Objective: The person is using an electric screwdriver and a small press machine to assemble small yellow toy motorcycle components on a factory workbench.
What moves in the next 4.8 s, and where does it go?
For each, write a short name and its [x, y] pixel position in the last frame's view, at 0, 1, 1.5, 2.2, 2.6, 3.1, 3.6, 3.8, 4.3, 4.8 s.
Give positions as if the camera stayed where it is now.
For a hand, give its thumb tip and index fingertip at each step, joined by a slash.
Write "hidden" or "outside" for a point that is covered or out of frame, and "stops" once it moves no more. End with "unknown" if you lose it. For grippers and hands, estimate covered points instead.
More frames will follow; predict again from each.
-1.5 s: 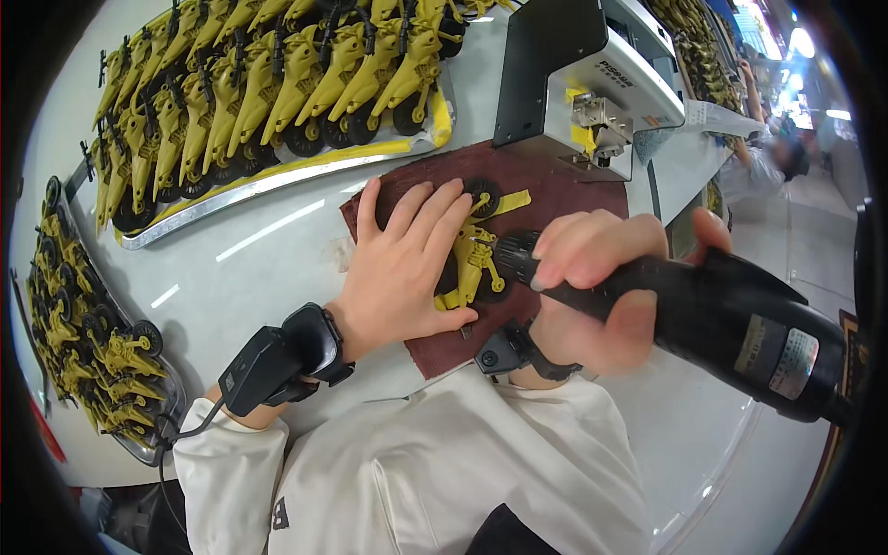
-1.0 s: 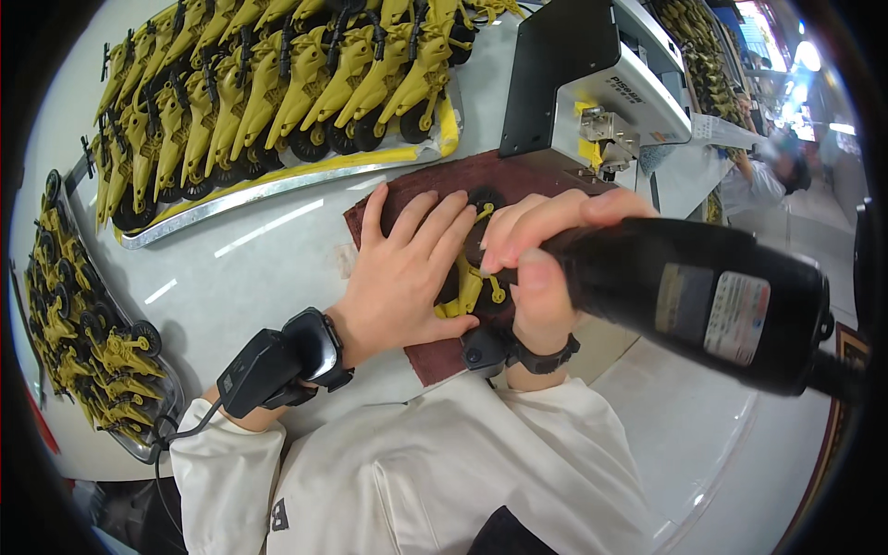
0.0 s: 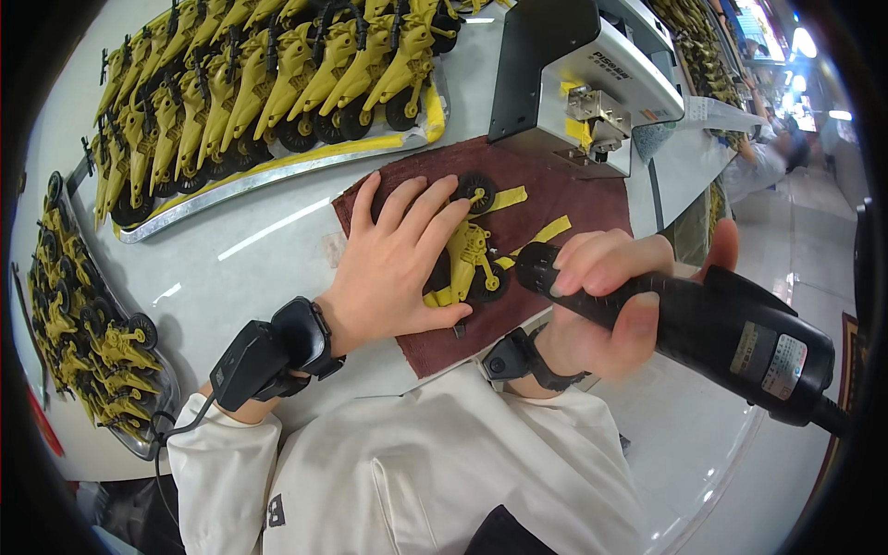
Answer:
black electric screwdriver: [673, 319] [758, 187] [671, 334] [656, 355] [647, 340] [706, 231] [754, 184] [679, 346] [632, 381] [606, 365]
right hand: [658, 338]/[675, 241] [773, 146]/[795, 139] [662, 359]/[710, 249] [631, 366]/[693, 285] [562, 345]/[657, 278] [701, 217]/[724, 142] [726, 144]/[757, 114] [638, 356]/[739, 242] [541, 386]/[675, 294] [490, 373]/[598, 281]

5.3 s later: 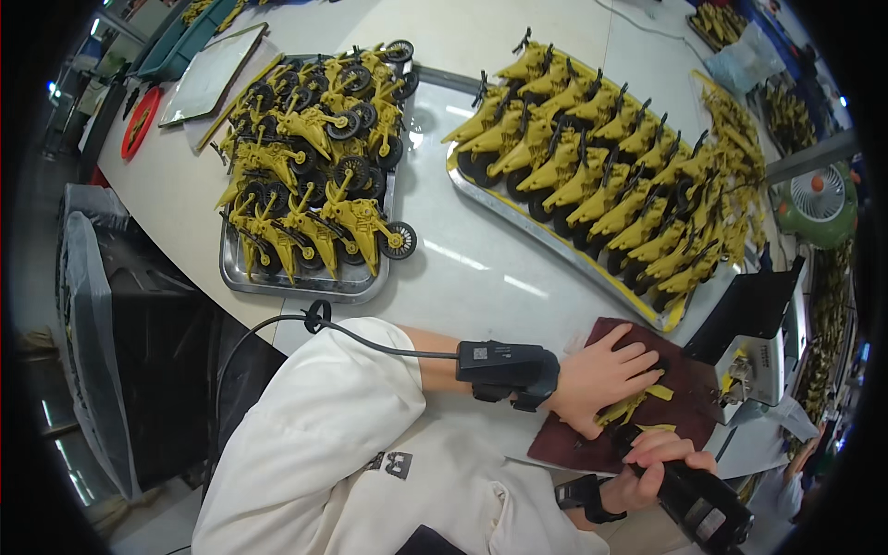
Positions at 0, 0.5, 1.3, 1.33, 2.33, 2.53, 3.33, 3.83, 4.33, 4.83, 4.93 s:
black electric screwdriver: [683, 491] [711, 467] [703, 518] [708, 508] [704, 476] [697, 483] [700, 496] [800, 431] [727, 491] [737, 456] [740, 446]
yellow toy motorcycle: [690, 277] [690, 277] [690, 277] [690, 277] [690, 277] [690, 277] [697, 280] [609, 402] [623, 402] stops
left hand: [599, 426]/[659, 371] [602, 409]/[665, 363] [603, 415]/[664, 369] [605, 418]/[667, 371] [577, 200]/[637, 126] [658, 247]/[714, 188] [692, 307]/[742, 270] [595, 440]/[656, 384] [586, 428]/[653, 377] stops
right hand: [656, 469]/[695, 453] [674, 440]/[749, 398] [703, 552]/[756, 494] [712, 533]/[754, 483] [708, 459]/[729, 455] [701, 465]/[722, 460] [703, 494]/[725, 480] [807, 423]/[817, 411] [714, 525]/[764, 451] [731, 464]/[749, 411] [726, 458]/[745, 407]

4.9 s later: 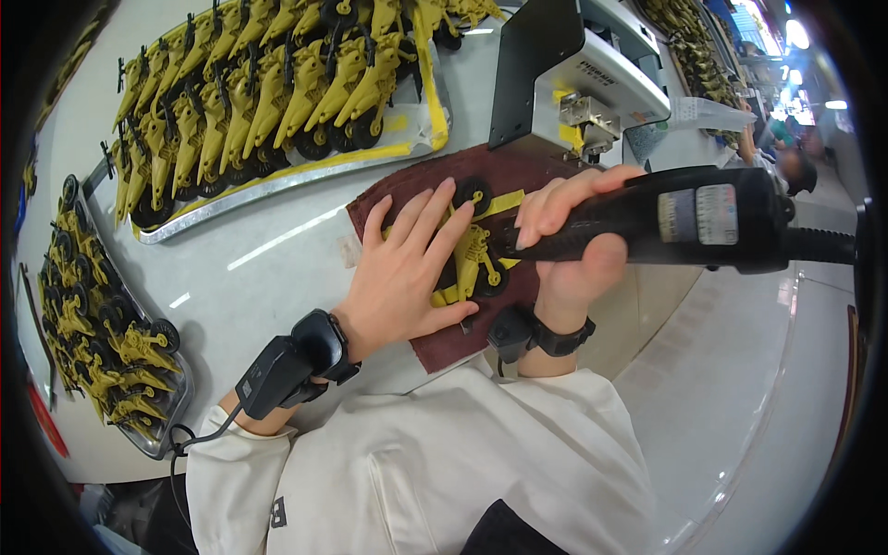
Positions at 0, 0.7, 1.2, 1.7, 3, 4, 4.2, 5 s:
black electric screwdriver: [645, 222] [702, 270] [696, 237] [626, 216] [653, 174] [731, 182] [668, 336] [737, 255]
right hand: [629, 263]/[610, 162] [726, 295]/[734, 183] [729, 252]/[702, 143] [605, 234]/[592, 130] [658, 162]/[639, 102] [742, 149]/[737, 118] [689, 401]/[709, 256] [789, 286]/[770, 191]

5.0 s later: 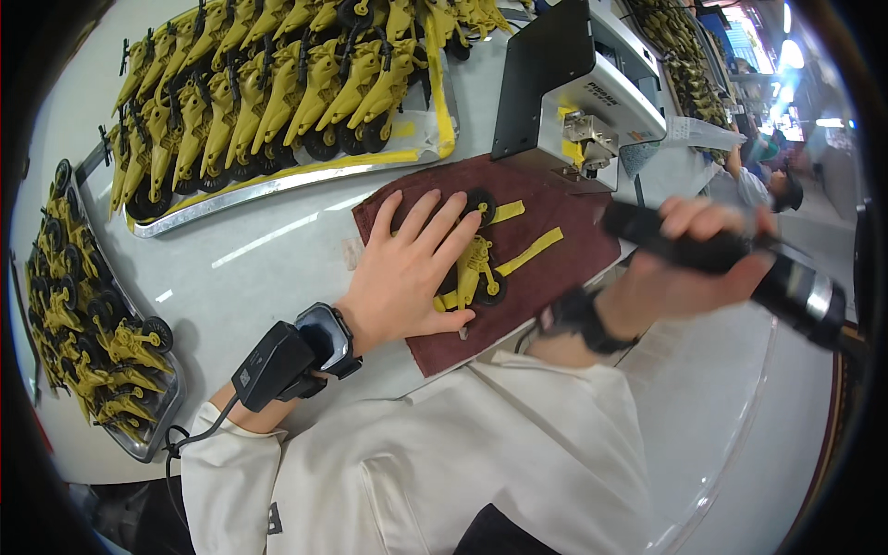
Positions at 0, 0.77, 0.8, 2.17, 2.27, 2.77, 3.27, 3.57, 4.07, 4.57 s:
black electric screwdriver: [724, 261] [620, 372] [621, 372] [660, 266] [653, 252] [656, 292] [657, 322] [679, 307] [725, 135] [680, 304]
yellow toy motorcycle: [469, 261] [467, 262] [467, 262] [114, 423] [108, 416] hidden hidden hidden hidden hidden
yellow toy motorcycle: [444, 19] [444, 19] [444, 19] [444, 19] [444, 19] [444, 19] [444, 19] [443, 18] [478, 285] [457, 248]
left hand: [464, 310]/[475, 216] [462, 309]/[475, 212] [462, 310]/[476, 213] [155, 421]/[96, 395] [129, 426]/[84, 410] [360, 32]/outside [440, 43]/outside [440, 45]/[439, 8] [461, 297]/[515, 277] [471, 302]/[472, 210]
right hand: [773, 288]/[757, 203] [583, 434]/[651, 302] [580, 428]/[644, 297] [716, 271]/[697, 226] [698, 250]/[678, 208] [682, 291]/[669, 244] [672, 318]/[669, 287] [696, 303]/[693, 259] [713, 118]/[713, 99] [692, 324]/[692, 223]

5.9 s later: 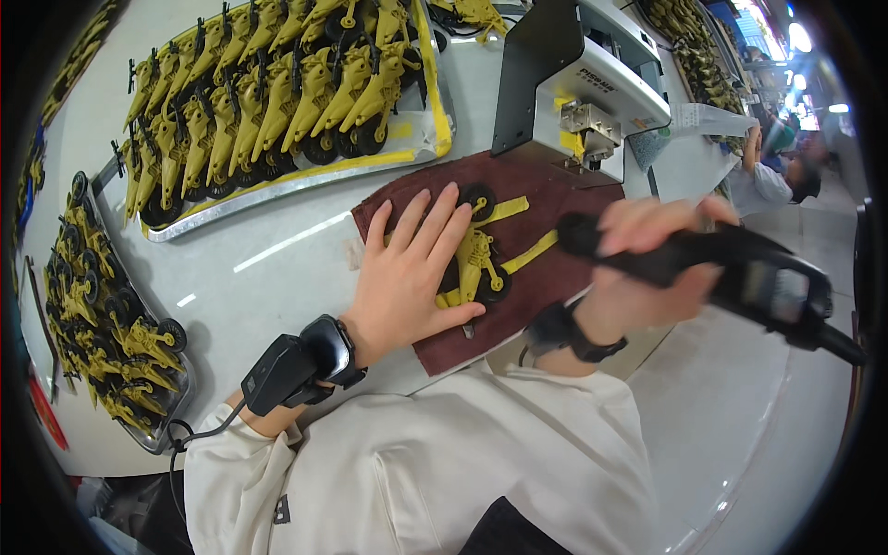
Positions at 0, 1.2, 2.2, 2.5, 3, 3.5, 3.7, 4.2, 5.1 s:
black electric screwdriver: [697, 266] [622, 241] [609, 232] [606, 233] [623, 238] [652, 263] [652, 265] [646, 263] [612, 230]
left hand: [475, 307]/[470, 210] [471, 288]/[454, 249] [460, 299]/[463, 283] [467, 293]/[463, 271] [465, 281]/[462, 269] [458, 274]/[455, 261] [458, 272]/[455, 258] [466, 277]/[458, 243] [474, 301]/[468, 209]
right hand: [718, 291]/[714, 196] [700, 251]/[649, 150] [671, 232]/[617, 150] [667, 237]/[614, 154] [688, 236]/[646, 161] [724, 281]/[699, 195] [724, 283]/[701, 195] [711, 279]/[687, 191] [542, 258]/[565, 147]

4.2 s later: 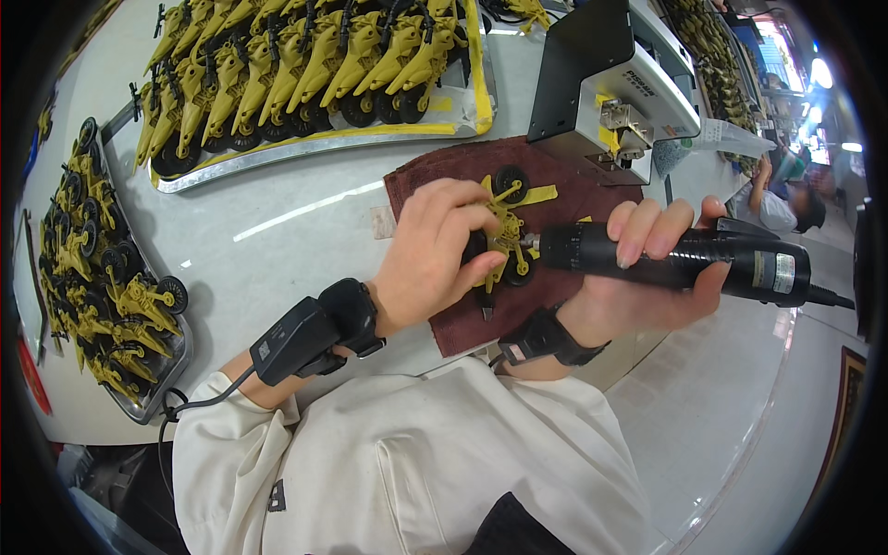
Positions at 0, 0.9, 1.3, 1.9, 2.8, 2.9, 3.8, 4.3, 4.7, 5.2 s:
black electric screwdriver: [674, 257] [663, 217] [771, 185] [706, 207] [692, 199] [692, 196] [684, 335] [669, 312] [762, 247] [687, 348]
left hand: [492, 258]/[491, 221] [495, 283]/[500, 190] [494, 287]/[506, 190] [493, 286]/[506, 193] [496, 292]/[514, 201] [496, 292]/[513, 201] [491, 284]/[507, 187] stops
right hand: [731, 277]/[716, 195] [603, 235]/[621, 138] [787, 149]/[790, 136] [729, 202]/[719, 136] [698, 190]/[696, 142] [697, 194]/[696, 141] [670, 370]/[722, 283] [603, 323]/[658, 257] [795, 241]/[793, 200] [702, 449]/[713, 265]

